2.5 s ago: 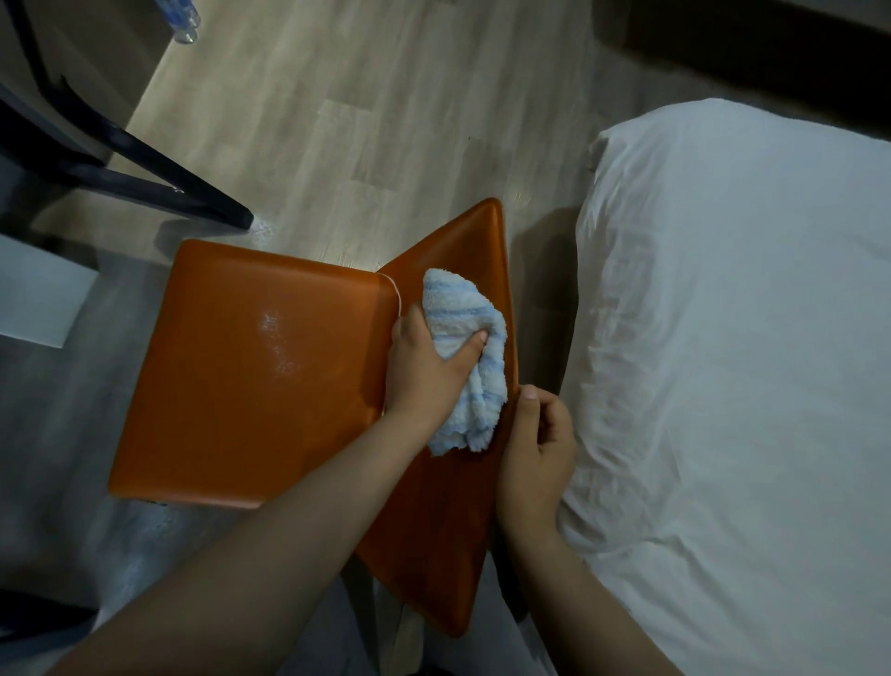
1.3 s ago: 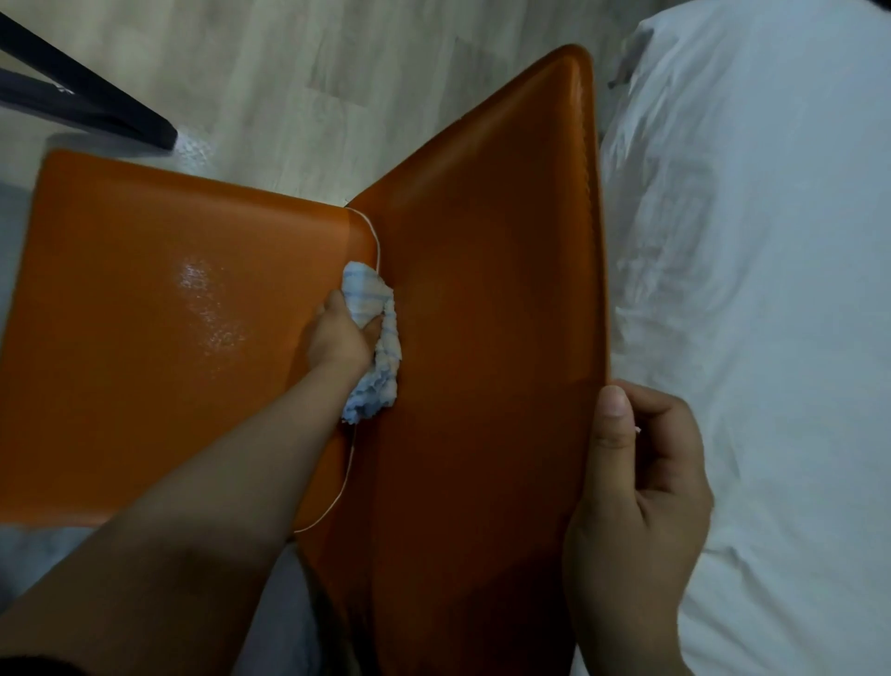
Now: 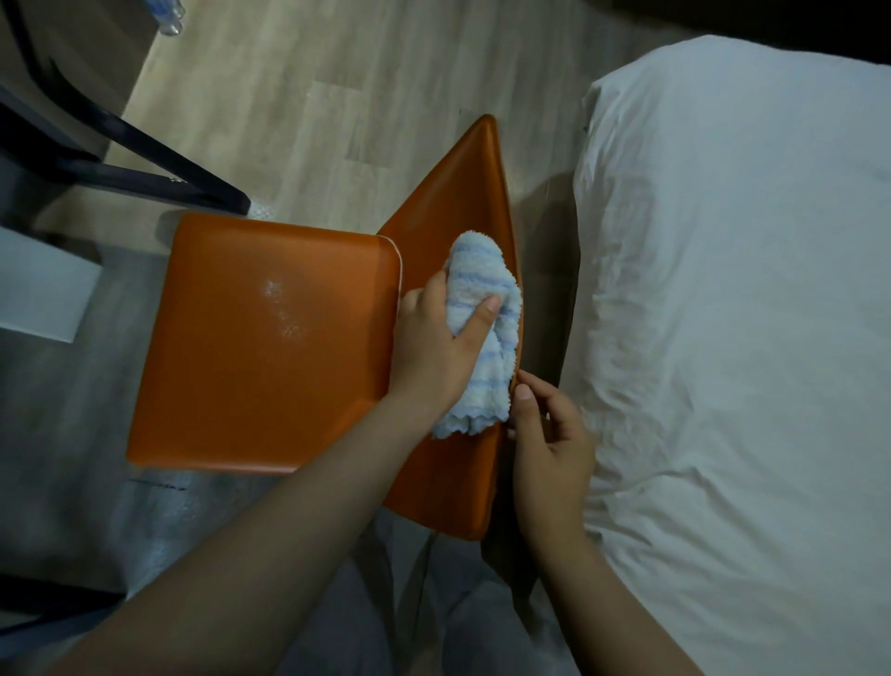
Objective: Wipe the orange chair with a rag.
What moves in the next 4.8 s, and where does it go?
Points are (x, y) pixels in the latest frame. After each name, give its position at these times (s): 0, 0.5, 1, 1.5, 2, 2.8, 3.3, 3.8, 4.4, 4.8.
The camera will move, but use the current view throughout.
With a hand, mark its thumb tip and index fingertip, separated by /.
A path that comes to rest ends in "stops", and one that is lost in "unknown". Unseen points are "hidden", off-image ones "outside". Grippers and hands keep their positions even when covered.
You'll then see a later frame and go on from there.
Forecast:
blue and white striped rag: (480, 334) (475, 329) (432, 343) (403, 362) (394, 362) (457, 388) (476, 388) (433, 395) (396, 394) (388, 395)
left hand: (492, 292)/(456, 270) (487, 300)/(448, 273) (440, 312)/(413, 299) (413, 330)/(396, 338) (402, 337)/(383, 341) (476, 351)/(442, 323) (494, 359)/(448, 318) (445, 364)/(415, 344) (408, 363)/(384, 365) (395, 373)/(375, 369)
right hand: (529, 390)/(519, 370) (523, 389)/(519, 368) (522, 388)/(520, 369) (519, 394)/(520, 373) (519, 393)/(520, 373) (540, 415)/(531, 398) (539, 420)/(517, 403) (524, 373)/(521, 353) stops

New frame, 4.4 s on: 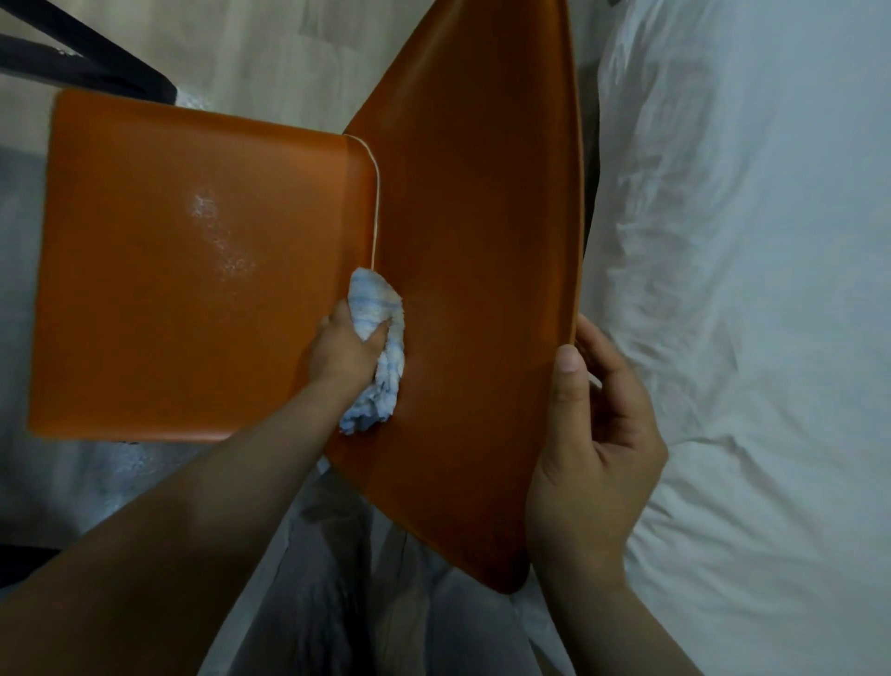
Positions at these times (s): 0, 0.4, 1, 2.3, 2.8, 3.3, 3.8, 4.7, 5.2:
blue and white striped rag: (377, 350) (367, 349) (401, 408) (413, 414) (365, 411) (357, 408) (410, 554) (407, 472) (352, 438)
left hand: (392, 311)/(360, 312) (374, 322)/(349, 316) (422, 364)/(381, 322) (429, 380)/(375, 347) (375, 378)/(341, 367) (365, 377)/(345, 369) (436, 517)/(420, 443) (415, 445)/(369, 396) (358, 417)/(326, 398)
right hand: (582, 356)/(588, 319) (579, 358)/(583, 321) (611, 369)/(574, 338) (592, 415)/(561, 376) (593, 416)/(541, 405) (591, 412)/(541, 409) (588, 411)/(533, 452) (581, 423)/(535, 440) (576, 423)/(539, 439)

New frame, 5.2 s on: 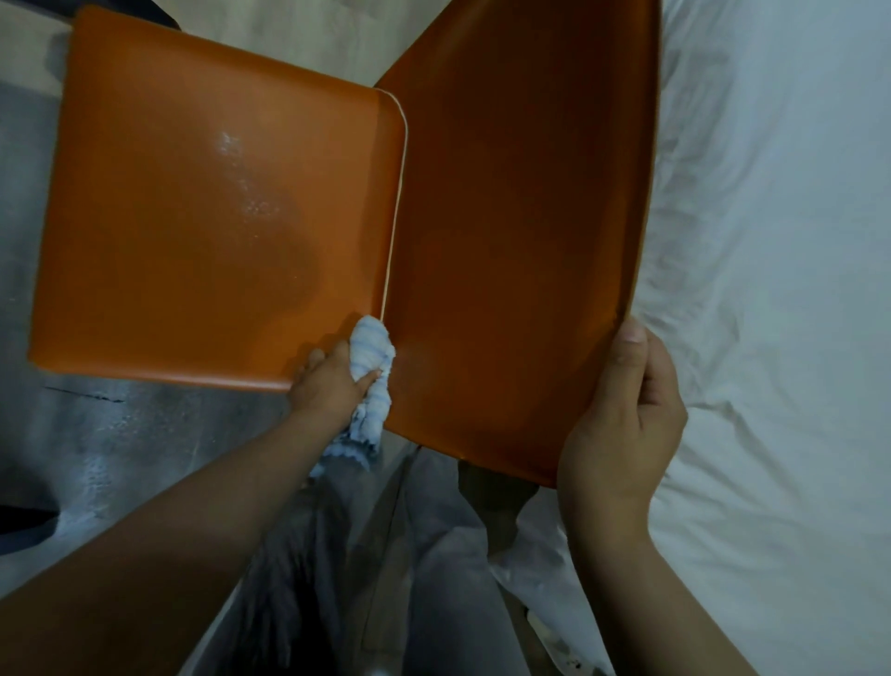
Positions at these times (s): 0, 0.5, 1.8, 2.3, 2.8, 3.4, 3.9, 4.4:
blue and white striped rag: (369, 387) (354, 378) (320, 295) (353, 161) (347, 124) (252, 66) (126, 34) (86, 31)
left hand: (378, 366)/(344, 348) (360, 374)/(346, 338) (246, 265)/(267, 264) (168, 259)/(115, 174) (169, 277)/(110, 146) (167, 276)/(114, 152) (163, 276)/(110, 147) (158, 281)/(116, 151)
right hand: (641, 330)/(599, 349) (639, 324)/(588, 357) (318, 285)/(351, 247) (350, 157)/(383, 113) (324, 112)/(363, 79) (225, 57)/(243, 14) (89, 21)/outside (85, 23)/outside

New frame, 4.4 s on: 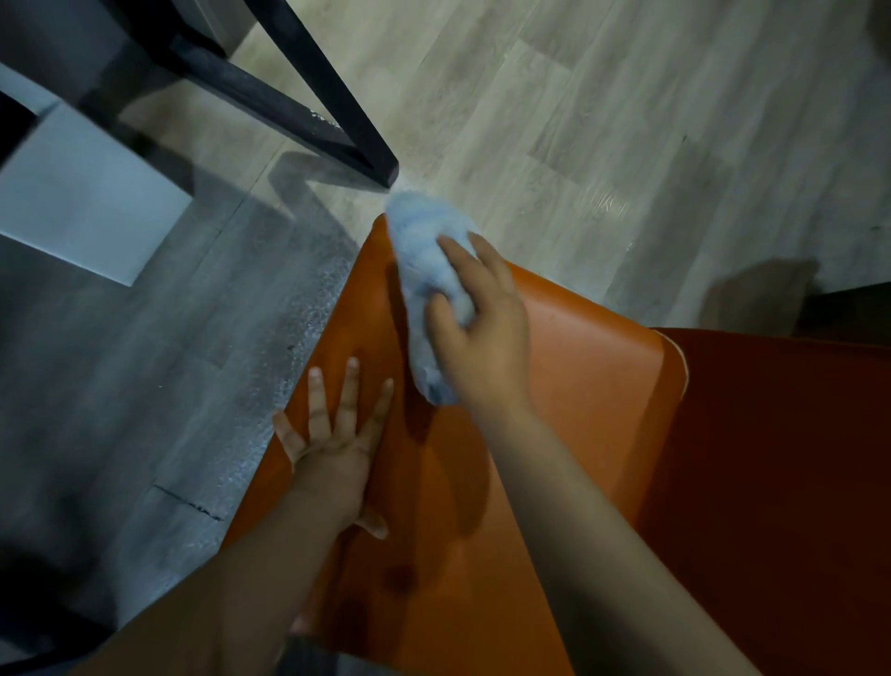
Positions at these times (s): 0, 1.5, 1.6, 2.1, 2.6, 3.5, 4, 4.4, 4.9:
blue and white striped rag: (434, 293) (584, 414) (566, 404) (520, 380) (480, 357) (335, 324) (552, 456) (640, 531) (622, 515)
left hand: (385, 547)/(384, 377) (395, 544)/(379, 376) (395, 544)/(381, 377) (389, 542)/(380, 378) (378, 519)/(300, 393) (365, 502)/(272, 402) (396, 531)/(311, 415) (426, 588)/(353, 438) (430, 582)/(354, 432)
right hand: (443, 292)/(444, 238) (546, 420)/(591, 379) (529, 411)/(569, 368) (487, 390)/(520, 342) (446, 368)/(476, 318) (339, 326)/(326, 275) (555, 456)/(572, 403) (636, 542)/(673, 499) (581, 515)/(633, 483)

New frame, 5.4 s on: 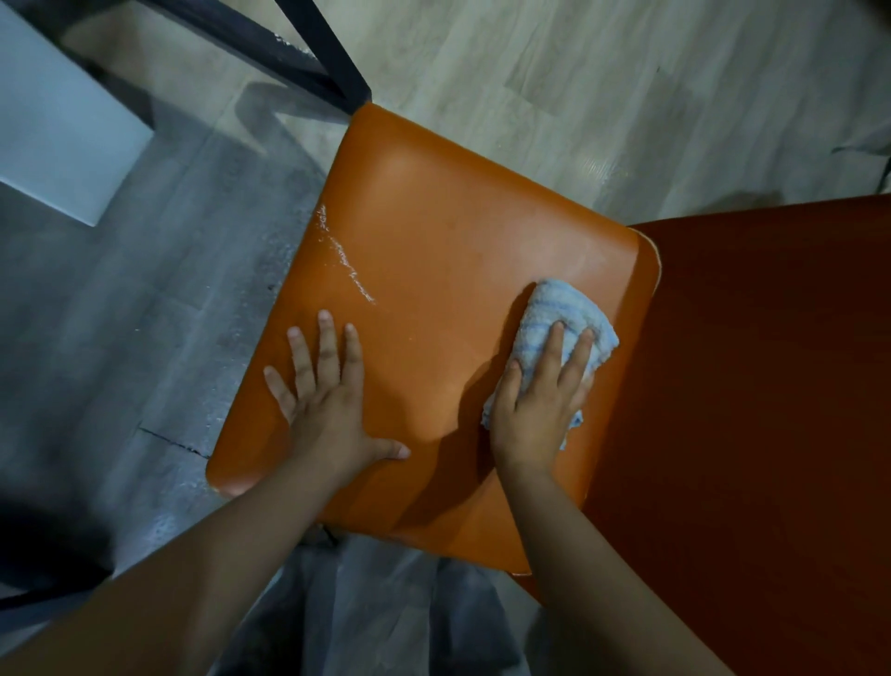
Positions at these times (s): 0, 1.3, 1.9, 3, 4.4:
blue and white striped rag: (551, 355) (354, 251) (469, 326) (564, 448) (334, 321)
left hand: (417, 453)/(340, 321) (349, 426)/(245, 338) (349, 430)/(244, 336) (394, 468)/(312, 363) (311, 457)/(219, 386)
right hand: (516, 361)/(556, 324) (326, 263)/(354, 209) (469, 340)/(499, 289) (530, 454)/(572, 418) (304, 332)/(337, 281)

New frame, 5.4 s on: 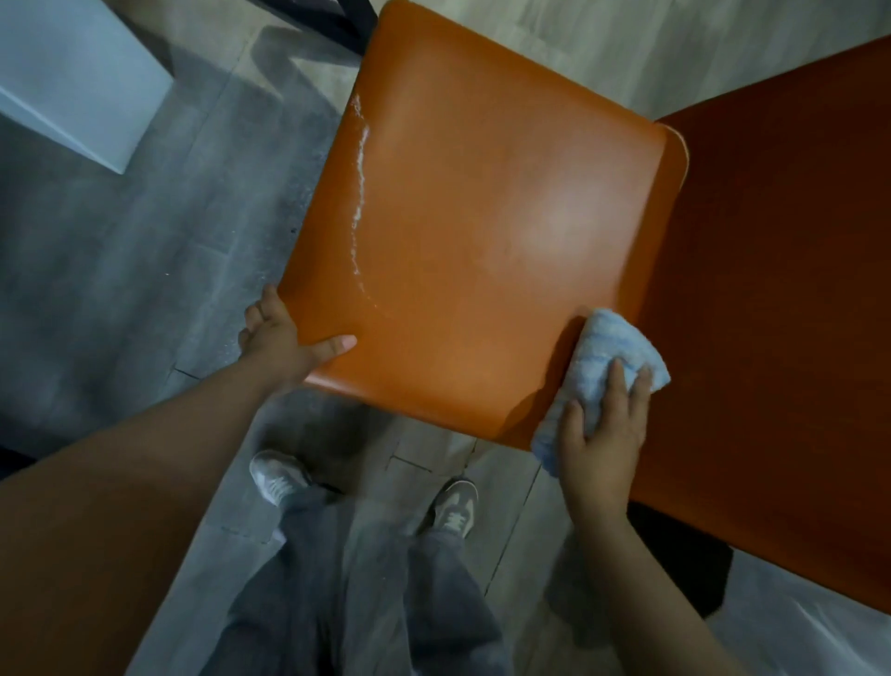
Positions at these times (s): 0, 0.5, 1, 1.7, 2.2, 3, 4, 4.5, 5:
blue and white striped rag: (599, 390) (557, 372) (501, 351) (339, 298) (317, 314) (335, 294) (391, 53) (383, 97) (362, 157)
left hand: (353, 336)/(269, 279) (353, 338)/(265, 279) (354, 336)/(263, 278) (231, 316)/(237, 323) (301, 283)/(260, 220) (350, 253)/(310, 177) (429, 45)/outside (418, 93)/(358, 19) (393, 158)/(334, 83)
right hand: (577, 397)/(624, 356) (517, 386)/(566, 352) (456, 369)/(502, 329) (303, 327)/(334, 271) (429, 288)/(446, 250) (454, 189)/(470, 147) stops

